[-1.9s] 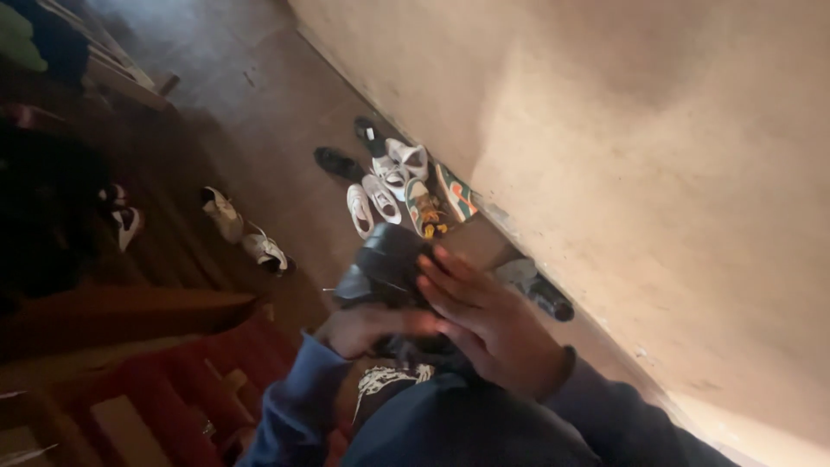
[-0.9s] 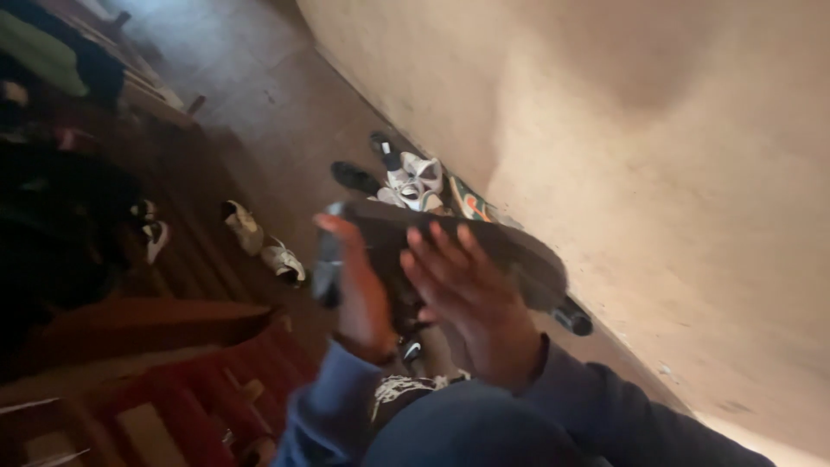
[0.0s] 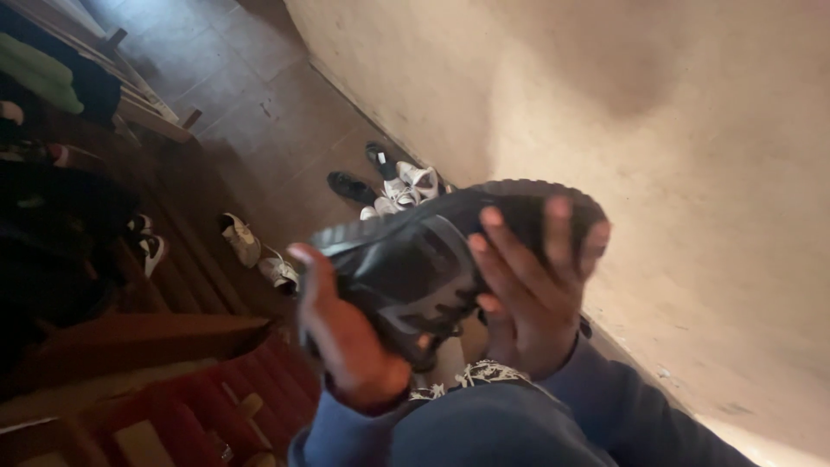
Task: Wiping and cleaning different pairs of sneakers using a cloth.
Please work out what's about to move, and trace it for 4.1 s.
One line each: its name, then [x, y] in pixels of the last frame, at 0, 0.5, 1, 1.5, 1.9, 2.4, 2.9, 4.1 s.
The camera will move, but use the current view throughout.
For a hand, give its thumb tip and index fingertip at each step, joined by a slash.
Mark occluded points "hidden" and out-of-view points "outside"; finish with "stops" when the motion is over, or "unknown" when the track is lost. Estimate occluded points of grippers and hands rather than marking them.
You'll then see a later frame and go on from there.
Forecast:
black and grey sneaker: [434, 266] [461, 271] [453, 284] [446, 289] [426, 285] [399, 289] [392, 300] [465, 281]
black cloth: [525, 231] [594, 211] [596, 234] [557, 253] [535, 231] [520, 210] [475, 239] [579, 192]
left hand: [291, 247]/[369, 225] [421, 321]/[446, 287] [474, 397]/[476, 330] [463, 372]/[482, 351] [485, 366]/[486, 325] [435, 362]/[433, 315] [425, 373]/[429, 345] [381, 337]/[421, 278]
right hand: [489, 292]/[478, 234] [581, 223]/[588, 170] [591, 221]/[598, 205] [536, 238]/[534, 228] [524, 204]/[530, 208] [516, 186]/[527, 182] [470, 236]/[473, 226] [593, 236]/[583, 170]

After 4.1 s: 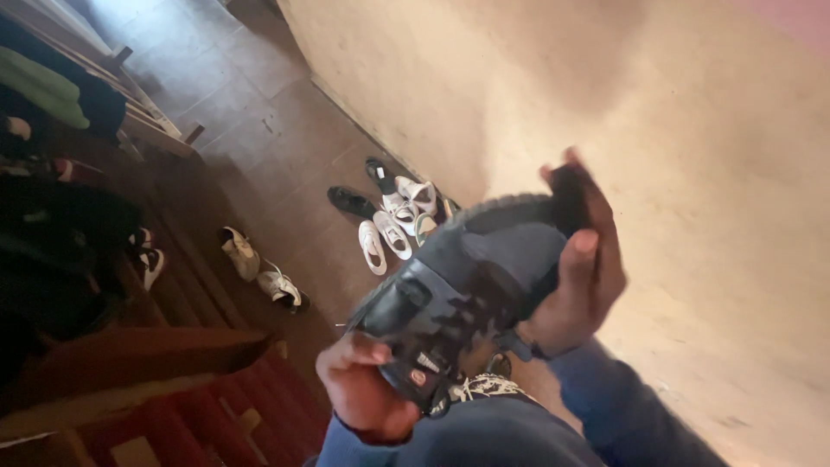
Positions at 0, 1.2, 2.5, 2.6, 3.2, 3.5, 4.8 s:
black and grey sneaker: [460, 292] [461, 273] [480, 222] [462, 213] [455, 228] [447, 218] [421, 203]
black cloth: [568, 201] [535, 241] [594, 224] [485, 317] [511, 329] [475, 362] [457, 348]
left hand: [377, 349]/[417, 289] [369, 337]/[424, 280] [310, 279]/[447, 225] [299, 271]/[433, 221] [304, 273]/[422, 232] [290, 276]/[413, 225] [283, 265]/[403, 224]
right hand: [582, 243]/[572, 180] [509, 278]/[500, 205] [605, 342]/[589, 185] [529, 374]/[514, 246] [463, 307]/[494, 295] [470, 302]/[492, 299] [448, 364]/[466, 354]

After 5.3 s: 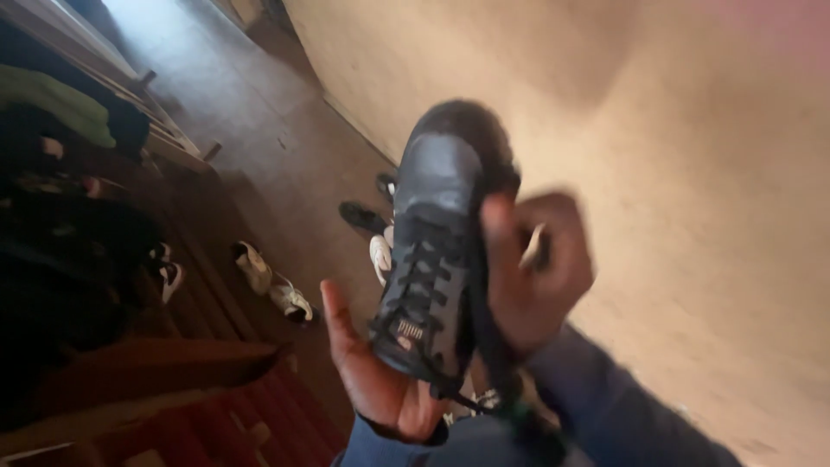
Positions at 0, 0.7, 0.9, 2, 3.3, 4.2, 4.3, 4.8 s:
black and grey sneaker: [441, 240] [386, 253] [348, 257] [397, 252] [460, 290] [407, 344] [399, 356] [385, 348]
black cloth: [499, 331] [461, 266] [430, 326] hidden hidden [498, 267] [479, 263] [431, 307]
left hand: [322, 286]/[415, 241] [314, 299]/[391, 258] [306, 300]/[368, 260] [343, 294]/[374, 268] [414, 305]/[424, 290] [440, 382]/[439, 356] [442, 382]/[444, 361] [432, 459]/[422, 410]
right hand: [493, 214]/[507, 229] [476, 243]/[486, 244] [442, 310]/[451, 301] [463, 280]/[397, 281] [480, 301]/[444, 301] [502, 276]/[498, 240] [490, 287]/[477, 252] [322, 393]/[254, 373]

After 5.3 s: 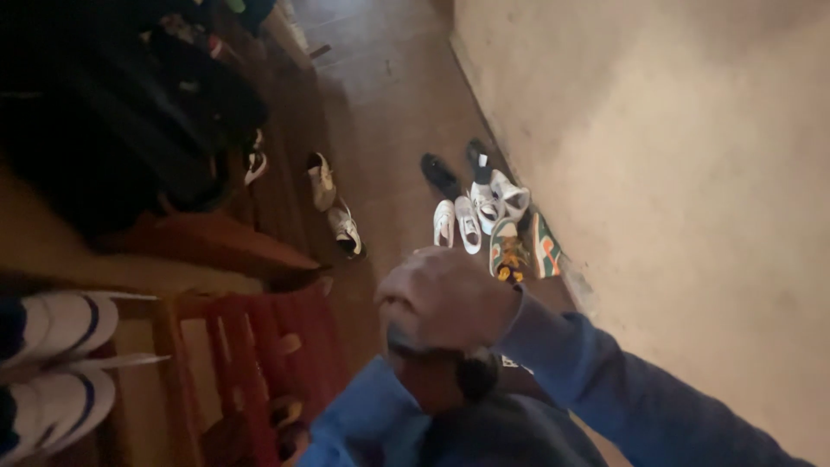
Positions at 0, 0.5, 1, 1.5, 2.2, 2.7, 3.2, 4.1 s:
black and grey sneaker: [441, 350] [479, 274] [482, 273] [506, 305] [495, 298] [466, 252] [500, 237] [466, 257]
black cloth: [475, 374] [467, 235] [519, 257] [570, 279] [528, 260] [531, 248] [525, 162] [483, 202]
left hand: [468, 370]/[479, 324] [496, 290]/[488, 243] [415, 249]/[477, 216] [428, 267]/[468, 251] [488, 263]/[490, 286] [520, 309]/[492, 280] [567, 349]/[516, 317] [565, 349]/[556, 345]
right hand: [393, 309]/[391, 302] [448, 238]/[445, 222] [491, 270]/[460, 211] [454, 254]/[480, 260] [501, 186]/[501, 202] [555, 239]/[533, 206] [506, 174]/[499, 156] [466, 207]/[462, 192]

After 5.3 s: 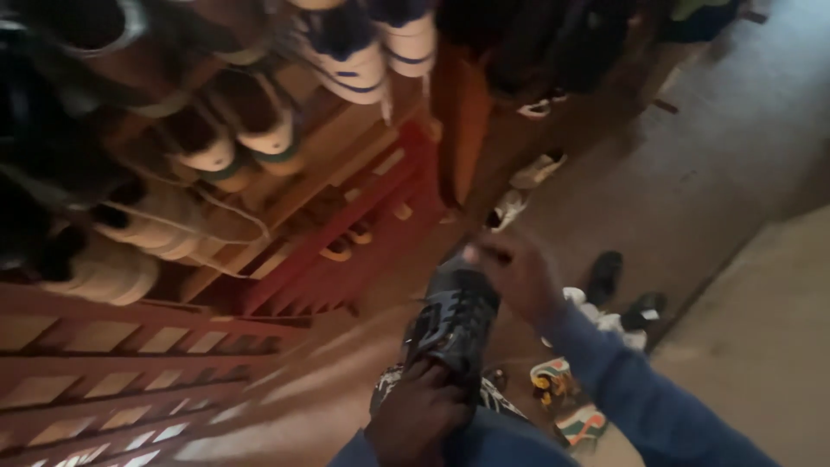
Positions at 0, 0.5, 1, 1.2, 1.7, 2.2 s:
black and grey sneaker: [454, 318] [382, 295] [244, 285] [233, 284] [229, 294] hidden
black cloth: [493, 259] [443, 312] [481, 312] [488, 314] [505, 331] [512, 378]
left hand: [453, 441]/[467, 417] [411, 365]/[416, 346] [283, 304]/[276, 298] [264, 292]/[258, 283] [257, 296]/[248, 286] [378, 301]/[375, 290]
right hand: [473, 250]/[482, 239] [412, 309]/[415, 297] [463, 300]/[462, 295] [472, 300]/[471, 295] [489, 306]/[489, 303] [503, 354]/[504, 349]

